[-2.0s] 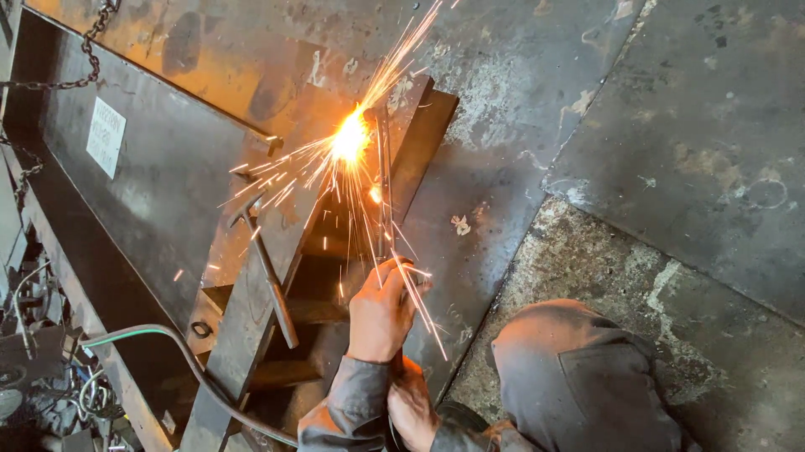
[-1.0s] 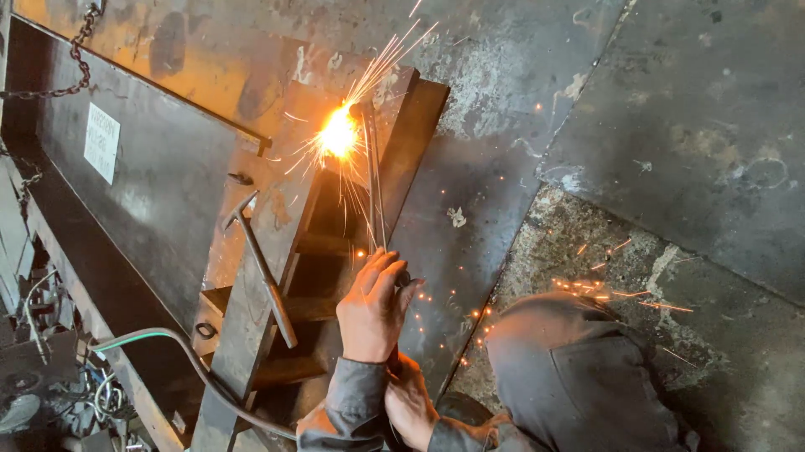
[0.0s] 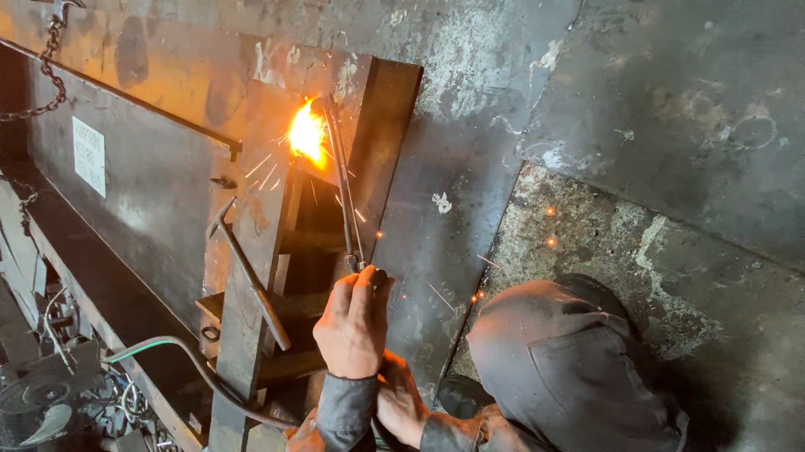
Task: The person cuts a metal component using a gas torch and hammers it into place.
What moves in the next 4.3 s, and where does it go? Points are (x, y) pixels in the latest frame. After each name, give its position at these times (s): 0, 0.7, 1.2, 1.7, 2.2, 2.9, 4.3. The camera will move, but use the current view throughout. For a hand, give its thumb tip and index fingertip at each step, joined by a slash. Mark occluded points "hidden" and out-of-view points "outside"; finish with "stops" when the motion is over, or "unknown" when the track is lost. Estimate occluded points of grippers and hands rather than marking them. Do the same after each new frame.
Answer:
gas cutting torch with red handle: (356, 255) (359, 259) (353, 278) (272, 315) (298, 292) (408, 211) (295, 298)
left hand: (380, 288)/(371, 266) (387, 289)/(370, 271) (341, 375)/(312, 359) outside/(240, 447) (288, 443)/(271, 427) (384, 359)/(369, 346) (312, 440)/(297, 423)
right hand: (356, 369)/(352, 362) (361, 379)/(360, 364) (379, 371)/(374, 367) (350, 364)/(343, 375) (364, 342)/(373, 344) (416, 313)/(425, 316) (360, 339)/(360, 351)

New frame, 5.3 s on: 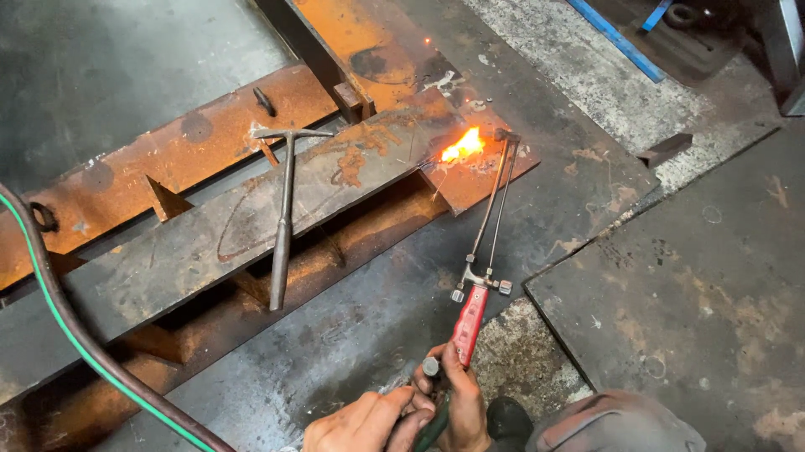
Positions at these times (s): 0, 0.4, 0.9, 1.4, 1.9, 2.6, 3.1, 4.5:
gas cutting torch with red handle: (479, 270) (485, 277) (484, 275) (482, 276) (484, 282) (470, 277) (460, 276) (495, 254)
left hand: (422, 418)/(409, 390) (422, 422)/(406, 397) (422, 421)/(408, 393) (421, 423)/(409, 393) (422, 423)/(405, 396) (430, 426)/(416, 396) (420, 409)/(413, 405) (394, 365)/(382, 349)
right hand: (454, 347)/(432, 361) (459, 352)/(436, 364) (459, 350)/(436, 360) (457, 350)/(434, 360) (461, 362)/(433, 371) (464, 377)/(437, 393) (464, 376)/(442, 393) (493, 356)/(470, 342)

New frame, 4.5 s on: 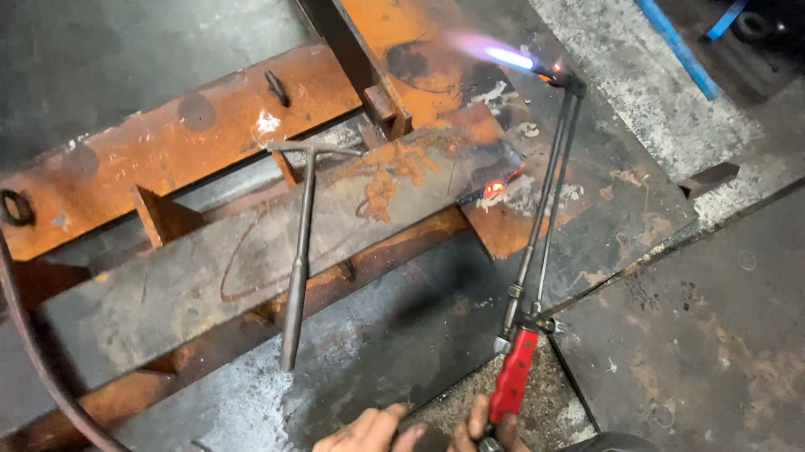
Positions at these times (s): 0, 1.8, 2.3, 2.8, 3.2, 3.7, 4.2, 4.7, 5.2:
gas cutting torch with red handle: (526, 308) hidden outside outside outside (424, 97) (415, 139) (402, 130) (413, 134)
green and brown twin gas hose: (31, 352) outside outside outside outside (317, 115) stops
left hand: (412, 428)/(400, 408) outside outside outside/(719, 9) (678, 2)/(678, 29) (471, 47)/(444, 51) (441, 78)/(419, 85) (429, 88)/(412, 87) (420, 113)/(406, 116)

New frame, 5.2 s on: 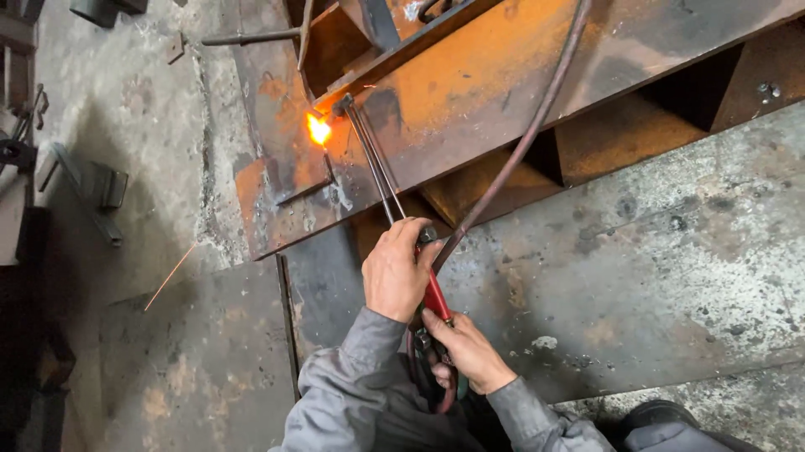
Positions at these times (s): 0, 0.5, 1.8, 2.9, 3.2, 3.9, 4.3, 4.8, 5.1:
right hand: (425, 309)/(426, 335) (422, 313)/(423, 338) (413, 311)/(413, 334) (410, 311)/(403, 334) stops

